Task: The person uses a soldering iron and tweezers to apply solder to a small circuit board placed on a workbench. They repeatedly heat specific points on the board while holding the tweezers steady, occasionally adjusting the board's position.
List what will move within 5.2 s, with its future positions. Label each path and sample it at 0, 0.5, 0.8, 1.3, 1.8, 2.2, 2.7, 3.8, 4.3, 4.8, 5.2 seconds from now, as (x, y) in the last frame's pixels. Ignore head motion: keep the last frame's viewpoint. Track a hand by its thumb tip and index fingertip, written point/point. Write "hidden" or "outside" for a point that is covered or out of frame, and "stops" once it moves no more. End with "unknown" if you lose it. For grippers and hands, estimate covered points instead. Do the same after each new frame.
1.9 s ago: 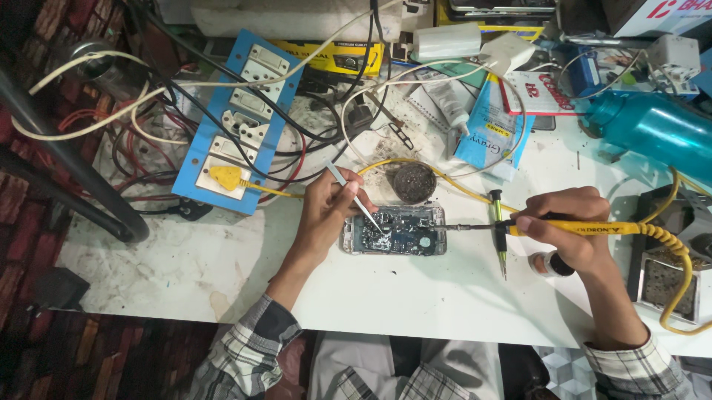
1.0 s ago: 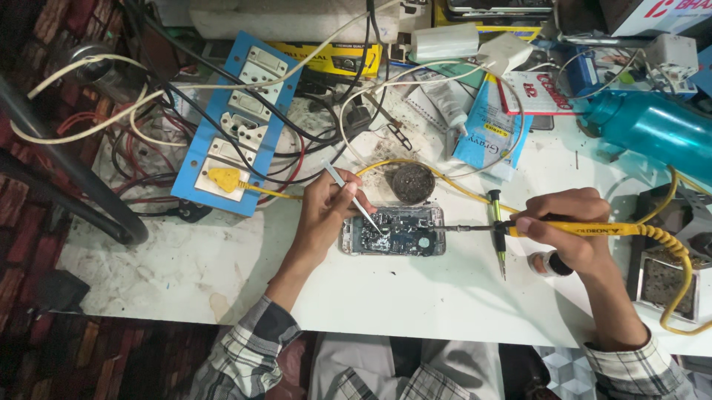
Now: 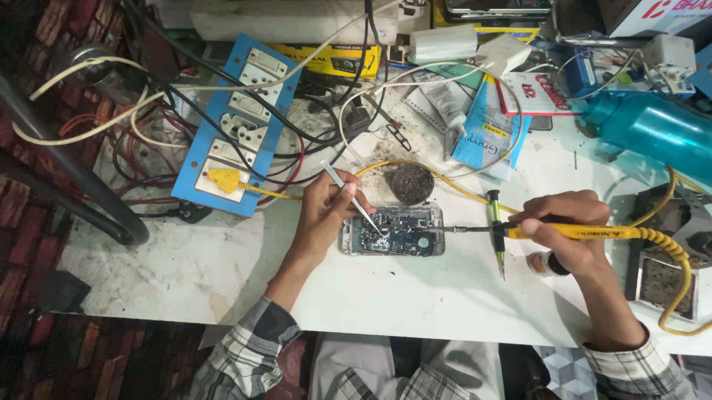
yellow soldering iron: (545, 231) (516, 237) (516, 241) stops
right hand: (530, 226)/(522, 222) (497, 233)/(497, 227) (496, 236)/(498, 231) (496, 237)/(498, 231) (494, 237)/(497, 233) (493, 235)/(500, 234) (493, 237)/(499, 236) (491, 236)/(497, 236) (492, 237)/(496, 235) (493, 233)/(498, 233) (495, 232)/(500, 232)

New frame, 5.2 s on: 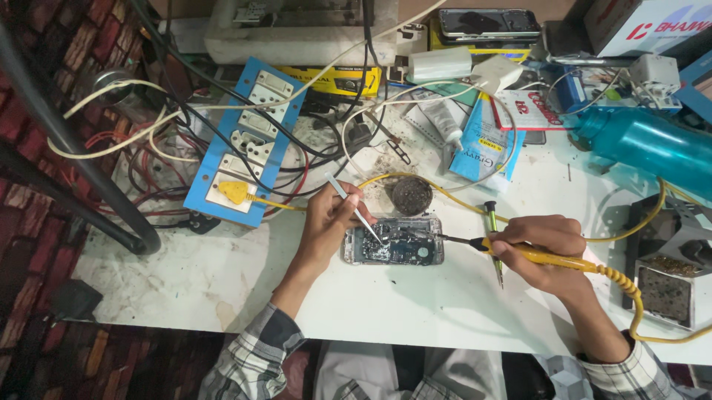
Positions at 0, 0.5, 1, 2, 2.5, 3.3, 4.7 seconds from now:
right hand: (493, 241)/(498, 241) (493, 243)/(498, 241) (494, 243)/(497, 241) (489, 244)/(496, 244) (491, 246)/(499, 247) (492, 248)/(493, 244) (481, 250)/(484, 246)

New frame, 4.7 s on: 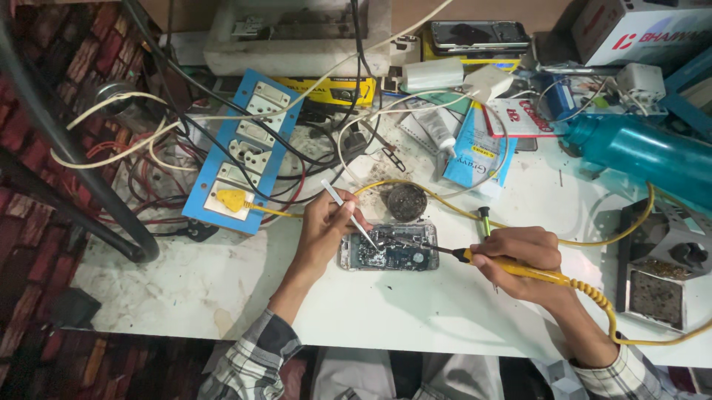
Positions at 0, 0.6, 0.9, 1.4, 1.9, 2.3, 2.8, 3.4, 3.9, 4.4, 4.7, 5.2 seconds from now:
yellow soldering iron: (497, 264) (501, 261) (503, 260) (503, 257) (514, 247) (500, 259) (498, 257) (498, 257) (499, 260) stops
right hand: (475, 255)/(478, 251) (480, 250)/(482, 248) (481, 249)/(485, 247) (476, 276)/(483, 245) (492, 243)/(496, 233) (477, 255)/(484, 249) (476, 255)/(479, 247) (476, 254)/(481, 248) (476, 255)/(483, 251) stops

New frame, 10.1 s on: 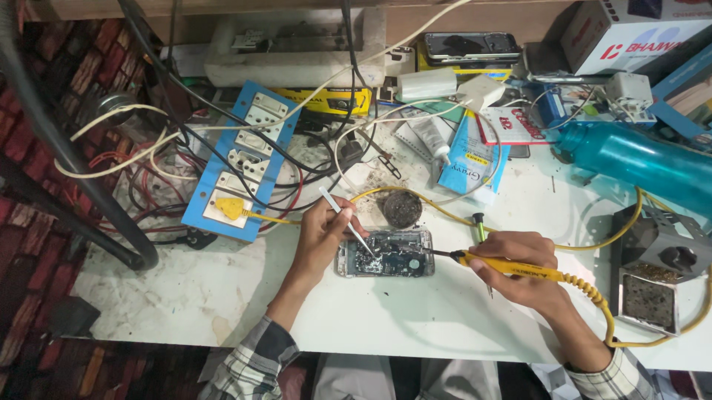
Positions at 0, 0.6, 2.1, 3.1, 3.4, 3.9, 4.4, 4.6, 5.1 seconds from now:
right hand: (472, 260)/(476, 255) (472, 257)/(477, 251) (478, 258)/(481, 254) (479, 259)/(481, 254) (474, 261)/(479, 257) (476, 260)/(479, 254) (464, 255)/(467, 247) (467, 255)/(469, 247) (481, 249)/(482, 246)

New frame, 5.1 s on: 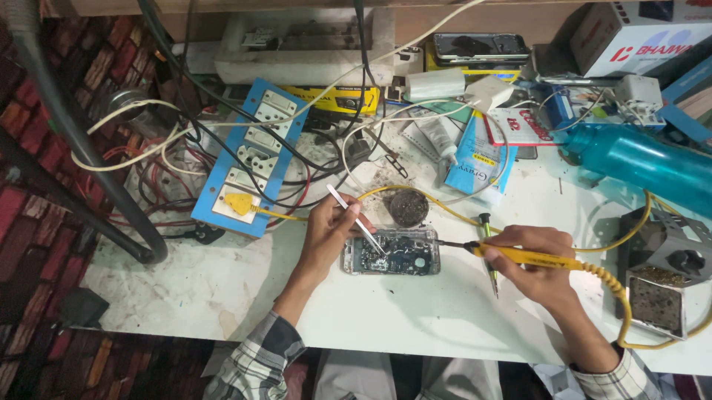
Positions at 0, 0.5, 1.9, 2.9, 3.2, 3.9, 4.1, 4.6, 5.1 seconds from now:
yellow soldering iron: (508, 253) (507, 257) (500, 260) (527, 259) (522, 263) (519, 258) stops
silver tweezers: (356, 219) (357, 220) (355, 236) (363, 242) (366, 226) (357, 232) (352, 235) (337, 243) (345, 255)
left hand: (356, 206)/(360, 207) (356, 205)/(359, 206) (361, 238)/(361, 229) (345, 228)/(357, 234) (358, 216)/(372, 223) (350, 221)/(363, 228) (343, 224)/(356, 231) (336, 240)/(345, 239) (346, 256)/(348, 252)
right hand: (488, 248)/(489, 245) (485, 251)/(490, 249) (478, 254)/(483, 251) (511, 259)/(507, 253) (501, 264)/(499, 259) (494, 252)/(498, 251) (497, 253)/(499, 248) (493, 249)/(494, 245) (491, 250)/(494, 248)

